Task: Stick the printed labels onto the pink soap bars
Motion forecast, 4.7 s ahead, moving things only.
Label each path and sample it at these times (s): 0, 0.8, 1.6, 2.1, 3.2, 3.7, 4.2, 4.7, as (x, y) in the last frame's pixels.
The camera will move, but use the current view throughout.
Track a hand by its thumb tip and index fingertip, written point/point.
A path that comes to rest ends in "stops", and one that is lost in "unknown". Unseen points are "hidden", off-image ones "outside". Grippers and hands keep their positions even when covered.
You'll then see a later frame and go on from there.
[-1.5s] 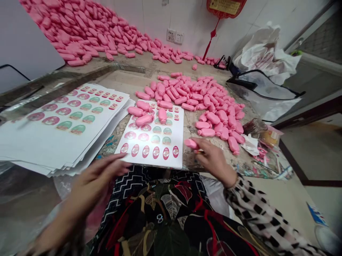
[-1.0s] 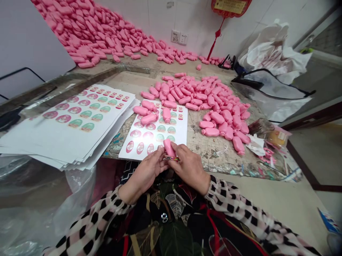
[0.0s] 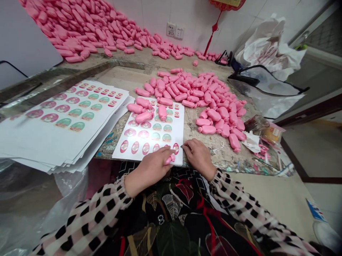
pink soap bar: (170, 159) (174, 167) (171, 163) (158, 154) (162, 158) hidden hidden hidden
pink soap bar: (207, 129) (207, 129) (207, 129) (207, 129) (207, 129) (205, 129) (173, 144) (148, 157)
oval pink printed label: (176, 149) (176, 149) (182, 141) (159, 154) (162, 160) hidden hidden hidden
left hand: (171, 165)/(176, 154) (171, 169)/(181, 156) (176, 167)/(180, 151) (156, 136)/(169, 140) (163, 140)/(170, 148) unknown
right hand: (185, 146)/(184, 147) (182, 147)/(182, 150) (186, 138)/(190, 142) (165, 152)/(169, 154) (164, 149)/(166, 152) (210, 133)/(207, 129) (175, 149)/(175, 144) (177, 149)/(176, 150)

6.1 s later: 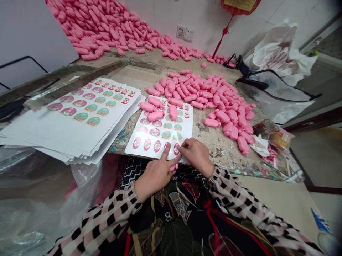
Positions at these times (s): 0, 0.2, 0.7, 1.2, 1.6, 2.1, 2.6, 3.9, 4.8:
pink soap bar: (173, 167) (173, 167) (173, 169) (160, 153) (161, 154) (162, 156) (163, 156) hidden hidden
pink soap bar: (212, 122) (212, 122) (212, 122) (212, 122) (212, 122) (212, 122) (212, 122) (198, 126) (163, 163)
oval pink printed label: (176, 149) (176, 149) (176, 149) (183, 138) (165, 151) (165, 152) (165, 153) hidden hidden
left hand: (173, 170)/(181, 154) (172, 170)/(181, 154) (173, 170)/(182, 154) (172, 159)/(172, 147) (160, 135)/(172, 138) stops
right hand: (179, 147)/(183, 150) (179, 147)/(183, 150) (178, 147)/(181, 150) (185, 140)/(187, 143) (169, 153)/(172, 154) (169, 152)/(172, 154) (174, 151)/(178, 153) (204, 134)/(201, 126) (175, 147)/(175, 148)

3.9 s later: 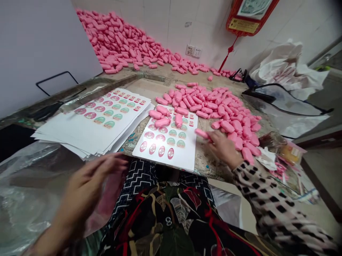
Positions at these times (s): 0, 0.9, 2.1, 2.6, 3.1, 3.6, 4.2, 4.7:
pink soap bar: (202, 134) (167, 167) (167, 171) (158, 163) (161, 155) (161, 156) (167, 160) hidden
oval pink printed label: (170, 153) (170, 153) (171, 154) (175, 146) (163, 154) (163, 155) (167, 161) hidden
right hand: (207, 142)/(205, 134) (179, 153)/(179, 154) (173, 152)/(177, 155) (178, 145)/(183, 148) (167, 154)/(171, 156) (167, 155)/(172, 157) (170, 151)/(172, 148) (222, 128)/(224, 123)

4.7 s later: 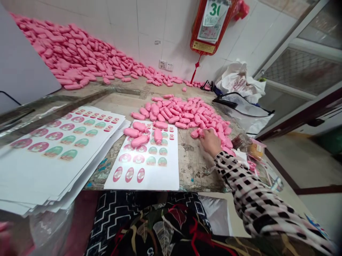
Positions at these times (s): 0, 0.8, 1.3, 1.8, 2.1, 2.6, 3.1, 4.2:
pink soap bar: (204, 132) (125, 195) (134, 200) (135, 201) (135, 200) (134, 202) (134, 203) (127, 193)
oval pink printed label: (141, 175) (141, 175) (141, 175) (141, 175) (141, 175) (141, 176) (145, 168) (134, 187)
right hand: (201, 138)/(202, 132) (141, 188)/(139, 188) (150, 173)/(151, 174) (148, 174)/(151, 176) (148, 175)/(150, 178) (145, 175)/(150, 177) (149, 167)/(154, 168) (140, 185)/(146, 185)

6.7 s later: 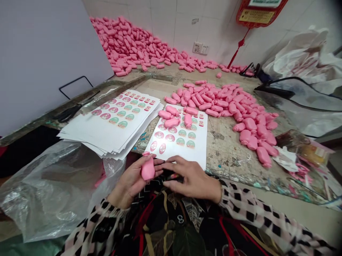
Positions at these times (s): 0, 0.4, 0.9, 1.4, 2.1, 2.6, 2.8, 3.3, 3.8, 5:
pink soap bar: (148, 168) (158, 166) (160, 167) (161, 167) (160, 168) (147, 160) (157, 160) (167, 158) (168, 159) (183, 197)
oval pink printed label: (162, 149) (162, 149) (162, 149) (162, 149) (162, 141) (177, 142) (171, 145) (168, 157) (169, 158) (182, 202)
left hand: (154, 157)/(155, 156) (163, 168)/(165, 157) (162, 168)/(168, 155) (163, 166)/(168, 155) (162, 166)/(168, 155) (156, 157)/(157, 149) (154, 142)/(166, 149) (166, 140)/(178, 147) (168, 141)/(177, 148) (193, 192)/(191, 175)
right hand: (170, 179)/(161, 166) (171, 147)/(171, 147) (169, 147)/(170, 149) (169, 149)/(169, 151) (166, 142)/(170, 144) (180, 142)/(184, 146) (176, 146)/(180, 149) (174, 156)/(178, 159) (174, 158)/(177, 159) (188, 189)/(185, 183)

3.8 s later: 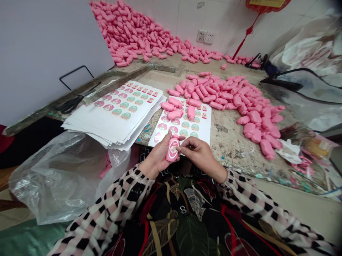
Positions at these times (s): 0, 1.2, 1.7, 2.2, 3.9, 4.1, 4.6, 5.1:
pink soap bar: (173, 149) (187, 184) (84, 181) hidden hidden hidden hidden hidden
pink soap bar: (250, 130) (250, 130) (250, 130) (250, 130) (245, 125) (246, 127) (193, 129) (175, 138)
oval pink printed label: (173, 149) (187, 190) (82, 178) hidden hidden hidden hidden hidden
left hand: (173, 132)/(181, 139) (199, 181)/(195, 165) (68, 178)/(89, 173) (87, 170)/(89, 166) (142, 142)/(137, 133) (163, 142)/(162, 134) (191, 129)/(193, 127) (176, 133)/(180, 132)
right hand: (179, 148)/(182, 150) (194, 177)/(190, 172) (191, 186)/(190, 182) (193, 187)/(191, 185) (244, 129)/(250, 127) (248, 130)/(251, 126) (200, 140)/(198, 129) (179, 150)/(178, 142)

